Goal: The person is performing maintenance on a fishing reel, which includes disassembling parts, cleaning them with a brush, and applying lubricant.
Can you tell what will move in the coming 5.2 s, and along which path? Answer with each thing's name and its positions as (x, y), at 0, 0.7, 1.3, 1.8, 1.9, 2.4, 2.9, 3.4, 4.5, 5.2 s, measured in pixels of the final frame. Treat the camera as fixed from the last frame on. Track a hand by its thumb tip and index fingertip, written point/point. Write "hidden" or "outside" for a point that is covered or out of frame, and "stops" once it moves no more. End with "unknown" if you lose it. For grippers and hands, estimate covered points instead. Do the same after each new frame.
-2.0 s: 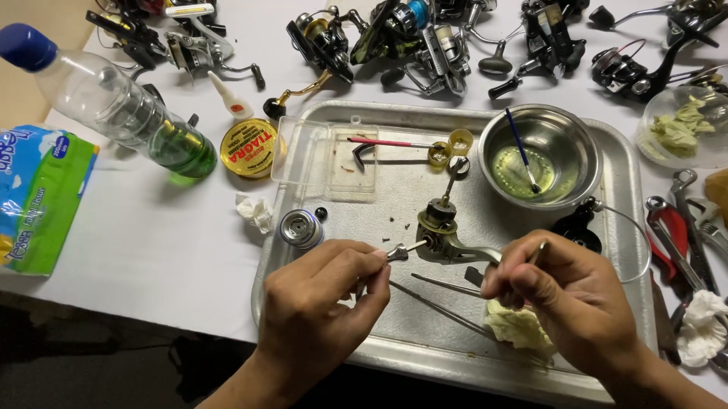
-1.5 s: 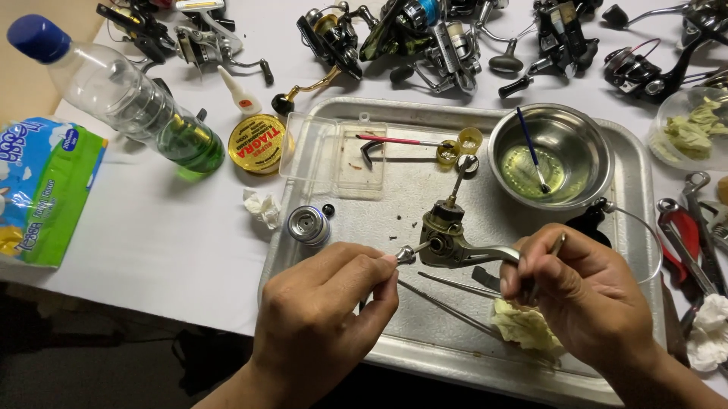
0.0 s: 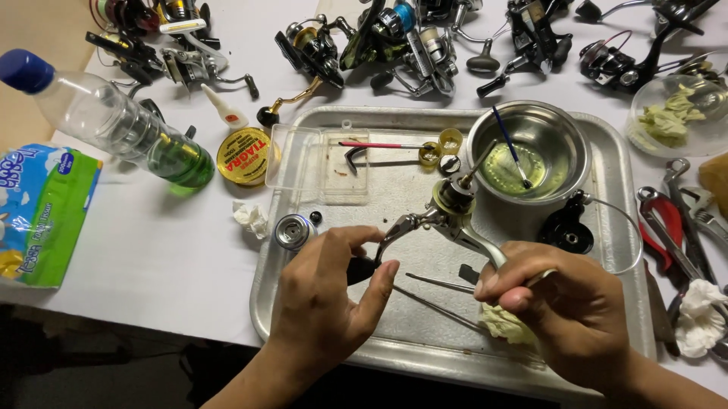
silver fishing reel body: (448, 214) (447, 215) (453, 222) (427, 253) (424, 258) (423, 264) (424, 257) (442, 225) (425, 250) (453, 218)
silver reel crank handle with black knob: (386, 240) (393, 243) (394, 243) (380, 304) (380, 314) (382, 327) (367, 303) (383, 244) (374, 258) (389, 233)
left hand: (390, 263)/(374, 236) (391, 287)/(391, 287) (389, 281)/(389, 279) (377, 232)/(389, 227) (384, 235)/(398, 228) (397, 245)/(408, 246) (405, 245)/(407, 239) (363, 260)/(380, 244) (362, 231)/(351, 227) (362, 261)/(366, 259)
right hand: (511, 300)/(497, 296) (501, 287)/(490, 285) (500, 277)/(491, 276) (534, 298)/(519, 303) (538, 303)/(522, 308) (541, 308)/(526, 313) (524, 312)/(510, 317) (530, 274)/(515, 274) (485, 306)/(478, 313) (519, 279)/(506, 278)

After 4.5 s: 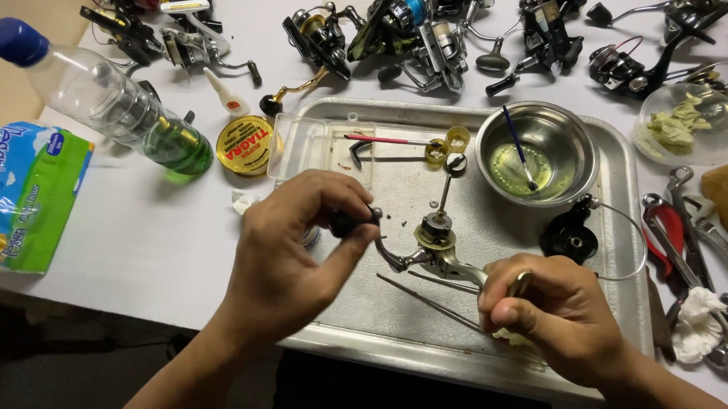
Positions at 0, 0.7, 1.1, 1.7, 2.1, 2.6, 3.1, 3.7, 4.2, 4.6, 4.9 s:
silver fishing reel body: (436, 249) (464, 217) (447, 237) (447, 233) (436, 251) (437, 242) (441, 239) (436, 241) (428, 254) (433, 248) (426, 258)
silver reel crank handle with black knob: (386, 254) (397, 229) (406, 246) (400, 257) (373, 247) (390, 272) (390, 267) (385, 278) (368, 259) (387, 274) (369, 263)
left hand: (373, 226)/(363, 222) (368, 257)/(373, 256) (383, 245)/(385, 249) (401, 324)/(389, 322) (342, 222)/(340, 216) (388, 346)/(376, 338) (370, 327)/(375, 312) (377, 348)/(366, 337) (335, 238)/(332, 233) (397, 357)/(375, 348) (353, 239)/(339, 241)
right hand: (497, 307)/(487, 314) (532, 281)/(516, 280) (499, 295)/(490, 300) (503, 286)/(493, 289) (506, 299)/(497, 304) (504, 290)/(493, 295) (499, 282)/(492, 288) (499, 283)/(491, 287) (494, 308)/(486, 310) (486, 302)/(483, 309) (480, 315)/(479, 322)

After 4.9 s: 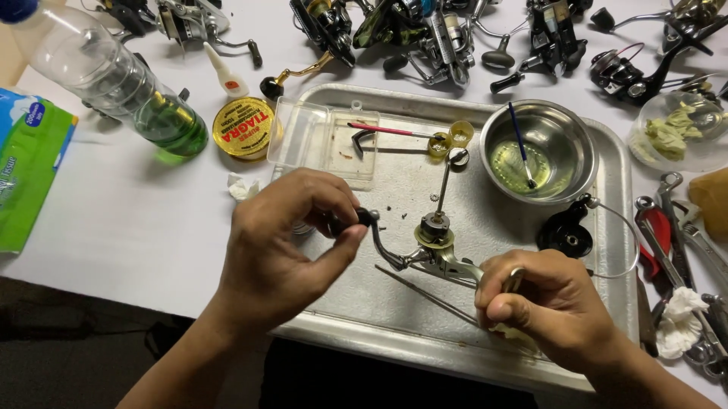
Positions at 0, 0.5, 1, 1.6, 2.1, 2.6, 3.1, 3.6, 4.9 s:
silver fishing reel body: (435, 247) (445, 233) (441, 239) (438, 243) (444, 234) (446, 234) (448, 232) (456, 225) (444, 238)
silver reel crank handle with black knob: (380, 249) (390, 256) (399, 259) (375, 250) (400, 265) (385, 245) (408, 244) (393, 241) (391, 242)
left hand: (364, 225)/(351, 225) (370, 298)/(371, 283) (405, 301)/(390, 296) (348, 241)/(348, 234) (403, 322)/(395, 326) (371, 258)/(377, 234) (407, 259)/(405, 259) (371, 256)/(372, 248) (375, 224)/(370, 218)
right hand: (489, 304)/(485, 312) (506, 293)/(498, 295) (488, 300)/(485, 305) (493, 303)/(487, 308) (489, 295)/(487, 305) (499, 294)/(491, 299) (482, 301)/(480, 303) (506, 282)/(500, 290) (486, 298)/(483, 306)

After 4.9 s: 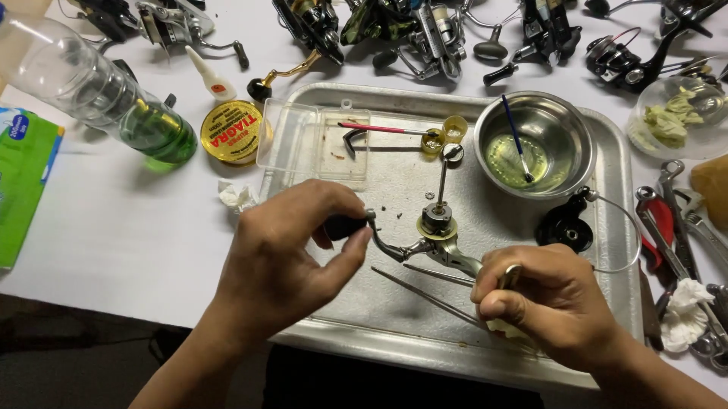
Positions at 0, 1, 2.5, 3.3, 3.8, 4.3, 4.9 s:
silver fishing reel body: (438, 239) (420, 295) (423, 258) (434, 235) (445, 220) (431, 240) (431, 240)
silver reel crank handle with black knob: (382, 245) (369, 327) (377, 279) (380, 266) (399, 256) (370, 252) (380, 268)
left hand: (365, 227)/(359, 222) (326, 222)/(372, 238) (387, 299)/(374, 267) (396, 281)/(382, 244) (414, 337)/(399, 304) (347, 233)/(344, 223) (364, 287)/(359, 270)
right hand: (482, 301)/(481, 308) (532, 265)/(525, 285) (521, 268)/(510, 282) (510, 283)/(497, 293) (487, 287)/(484, 294) (488, 301)/(487, 319) (506, 285)/(496, 295)

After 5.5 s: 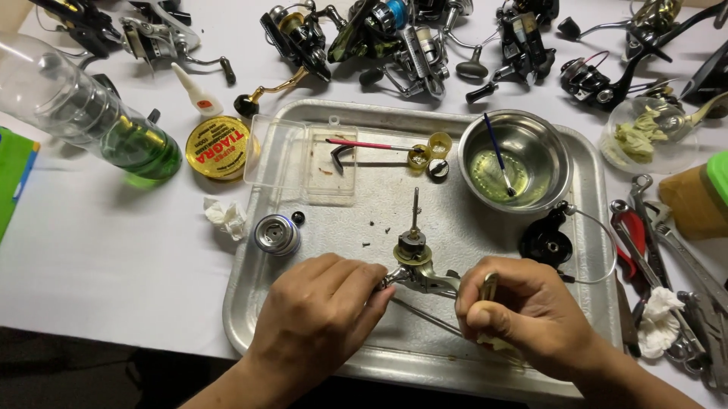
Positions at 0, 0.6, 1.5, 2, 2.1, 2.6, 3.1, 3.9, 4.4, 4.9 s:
silver fishing reel body: (414, 267) (406, 277) (380, 284) (379, 280) stops
silver reel crank handle with black knob: (386, 281) (345, 284) (288, 288) (288, 285) stops
red-handled small brush: (372, 145) (372, 145) (372, 145) (361, 139) (365, 116) (438, 115) (441, 121) (447, 134) stops
left hand: (395, 285)/(380, 278) (398, 298)/(394, 280) (405, 300)/(393, 292) (401, 299)/(395, 293) (398, 299)/(393, 293) (398, 303)/(395, 292) (405, 304)/(396, 291) stops
right hand: (469, 313)/(466, 319) (456, 317)/(456, 317) (407, 142)/(405, 138) (363, 136)/(374, 133) (368, 121)/(370, 117) (432, 121)/(439, 111) (428, 136)/(435, 125) (440, 139)/(437, 134) (440, 135)/(440, 130) (446, 136)/(445, 133)

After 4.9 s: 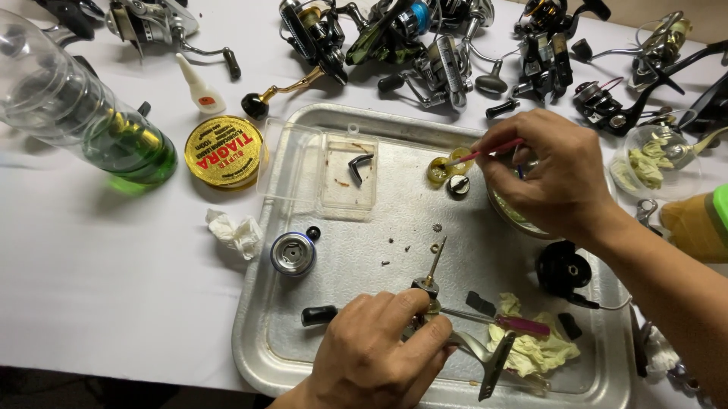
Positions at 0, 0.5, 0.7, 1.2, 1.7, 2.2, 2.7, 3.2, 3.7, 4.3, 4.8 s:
silver fishing reel body: (423, 309) (426, 307) (431, 309) (431, 313) (430, 314) (429, 314) (428, 314) (428, 314) (421, 314) (426, 323) (428, 325)
red-handled small brush: (485, 153) (604, 199) (552, 280) (504, 292) (489, 287) (486, 289) (485, 290) (519, 272) (550, 211) (562, 276) (522, 281)
left hand: (454, 340)/(440, 327) (455, 337)/(441, 324) (462, 338)/(445, 325) (458, 340)/(446, 329) (459, 333)/(443, 331) (457, 331)/(439, 332) (453, 330)/(440, 331) (453, 331)/(438, 335) (448, 335)/(435, 333) (423, 359)/(419, 325) (423, 361)/(420, 325)
right hand: (482, 156)/(482, 152) (634, 206)/(653, 206) (577, 292)/(588, 298) (522, 315)/(528, 307) (509, 316)/(504, 309) (515, 319)/(504, 309) (508, 314)/(508, 308) (529, 280)/(539, 289) (572, 205)/(578, 185) (598, 283)/(622, 267) (545, 296)/(566, 284)

